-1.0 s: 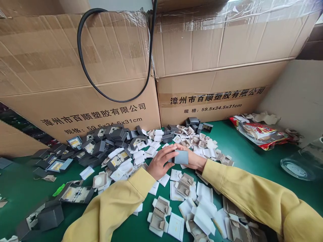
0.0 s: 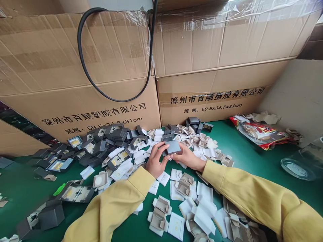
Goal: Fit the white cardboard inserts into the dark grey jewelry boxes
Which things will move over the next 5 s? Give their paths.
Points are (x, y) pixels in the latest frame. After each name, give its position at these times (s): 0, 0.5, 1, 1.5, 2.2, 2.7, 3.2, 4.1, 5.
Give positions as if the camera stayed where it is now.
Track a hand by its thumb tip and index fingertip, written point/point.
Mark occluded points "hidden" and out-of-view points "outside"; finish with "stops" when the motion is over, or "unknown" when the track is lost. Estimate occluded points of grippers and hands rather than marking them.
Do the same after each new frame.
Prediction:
dark grey jewelry box: (173, 147) (167, 146) (134, 137) (133, 137) (133, 139) stops
dark grey open jewelry box: hidden hidden hidden hidden hidden hidden hidden (116, 128) (111, 119)
left hand: (167, 156)/(168, 146) (165, 151)/(165, 139) (137, 138)/(136, 132) (136, 138)/(132, 132) (138, 140)/(133, 130) (132, 150)/(132, 134) (133, 145)/(132, 138) (113, 136)/(113, 126) (102, 122)/(99, 115)
right hand: (170, 156)/(169, 147) (177, 153)/(172, 140) (176, 152)/(170, 147) (175, 153)/(170, 145) (175, 153)/(170, 144) (175, 153)/(170, 146) stops

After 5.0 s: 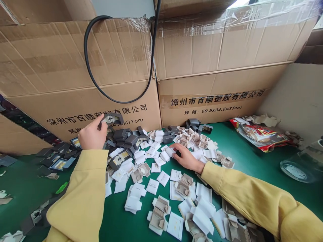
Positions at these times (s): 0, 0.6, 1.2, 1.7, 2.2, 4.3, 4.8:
dark grey open jewelry box: (113, 120) (164, 163) (167, 165) stops
left hand: (104, 122)/(102, 115) (168, 151)/(170, 150) (160, 152)/(161, 155) (172, 161)/(165, 171) (178, 167)/(172, 160) unknown
right hand: (175, 154)/(170, 149) (173, 151)/(177, 162) (173, 151)/(178, 162) (173, 150)/(177, 159) (174, 160)/(171, 166) unknown

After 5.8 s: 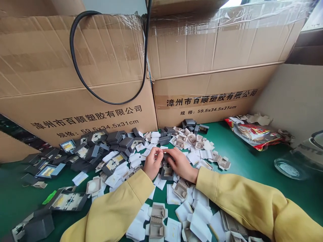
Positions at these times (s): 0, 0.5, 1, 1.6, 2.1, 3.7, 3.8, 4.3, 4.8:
dark grey open jewelry box: (166, 169) (152, 146) (155, 149) (155, 150) (156, 150) hidden outside outside (114, 233)
bunch of folded cardboard inserts: (240, 236) (240, 236) (240, 236) (240, 236) (240, 236) (240, 236) (240, 236) (196, 194) (167, 198)
left hand: (162, 152)/(162, 153) (152, 147)/(153, 143) (153, 145)/(156, 145) stops
right hand: (169, 157)/(162, 152) (166, 158)/(163, 148) (161, 167)/(162, 163) (164, 159)/(163, 154) (172, 153)/(167, 152) (255, 175)/(231, 159) outside/(248, 207) (209, 230)/(196, 206) (150, 178)/(147, 172)

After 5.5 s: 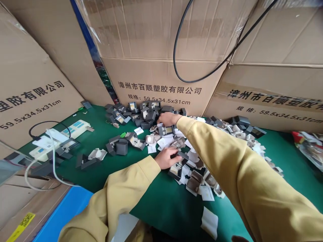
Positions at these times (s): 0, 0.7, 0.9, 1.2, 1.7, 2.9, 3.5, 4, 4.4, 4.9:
dark grey open jewelry box: (178, 166) (180, 165) (180, 165) (179, 170) (179, 166) (179, 151) (196, 148) (200, 134) (199, 133) (198, 132)
left hand: (182, 158)/(176, 161) (182, 156)/(181, 159) (182, 156)/(180, 159) (183, 158)/(179, 161) (182, 158)/(181, 158) (182, 141)/(183, 136) (205, 141)/(206, 144) (204, 127)/(206, 127) (202, 129)/(205, 127) (199, 128)/(201, 127)
right hand: (164, 125)/(159, 125) (190, 117)/(188, 120) (161, 127)/(158, 127) (143, 134)/(143, 134) (156, 125)/(154, 126) (263, 145)/(258, 144) (244, 155)/(240, 142) (250, 141)/(243, 141) (234, 143)/(227, 137) (245, 140)/(237, 137)

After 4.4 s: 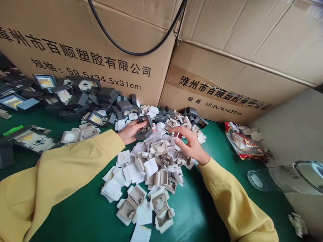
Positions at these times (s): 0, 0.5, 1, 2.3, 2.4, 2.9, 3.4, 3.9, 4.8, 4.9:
dark grey open jewelry box: (144, 128) (144, 126) (145, 125) (152, 132) (152, 133) (153, 133) (152, 132) (151, 131) (148, 133) (147, 134)
white cardboard insert: hidden (180, 132) (160, 129) (152, 130) (153, 129) (152, 130) (151, 129) (150, 128) (148, 131) (148, 131)
left hand: (147, 122)/(152, 121) (144, 121)/(148, 121) (141, 115)/(151, 119) (151, 130)/(155, 123) (151, 130)/(155, 123) (151, 131)/(154, 125) (151, 131)/(152, 124) stops
right hand: (174, 139)/(169, 132) (183, 135)/(177, 132) (160, 141)/(153, 139) (155, 135)/(152, 135) (156, 135)/(151, 135) (154, 137)/(150, 138) (155, 137)/(151, 137) (152, 139)/(150, 138) stops

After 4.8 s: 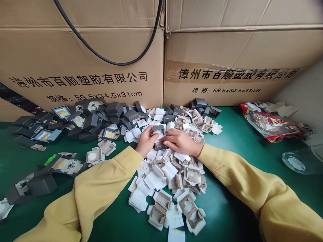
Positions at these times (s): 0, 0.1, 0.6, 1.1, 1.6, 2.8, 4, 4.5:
dark grey open jewelry box: (159, 137) (159, 138) (161, 137) (158, 137) (150, 133) (150, 132) (158, 134) (162, 134)
white cardboard insert: (159, 134) (159, 135) (159, 135) (158, 137) (151, 134) (152, 133) (158, 135) (161, 135)
white cardboard insert: hidden hidden hidden hidden hidden (163, 137) (168, 133) (169, 133)
left hand: (159, 134)/(159, 128) (160, 135)/(160, 128) (161, 134)/(160, 128) (159, 135)/(159, 129) (153, 130)/(153, 125) (153, 130)/(155, 125) (153, 127)/(158, 122) (157, 129)/(159, 125)
right hand: (165, 144)/(162, 143) (165, 145)/(162, 143) (164, 151)/(162, 143) (164, 149)/(161, 144) (170, 134)/(173, 141) (164, 144)/(165, 146) (171, 130)/(170, 128) (171, 133)/(170, 131)

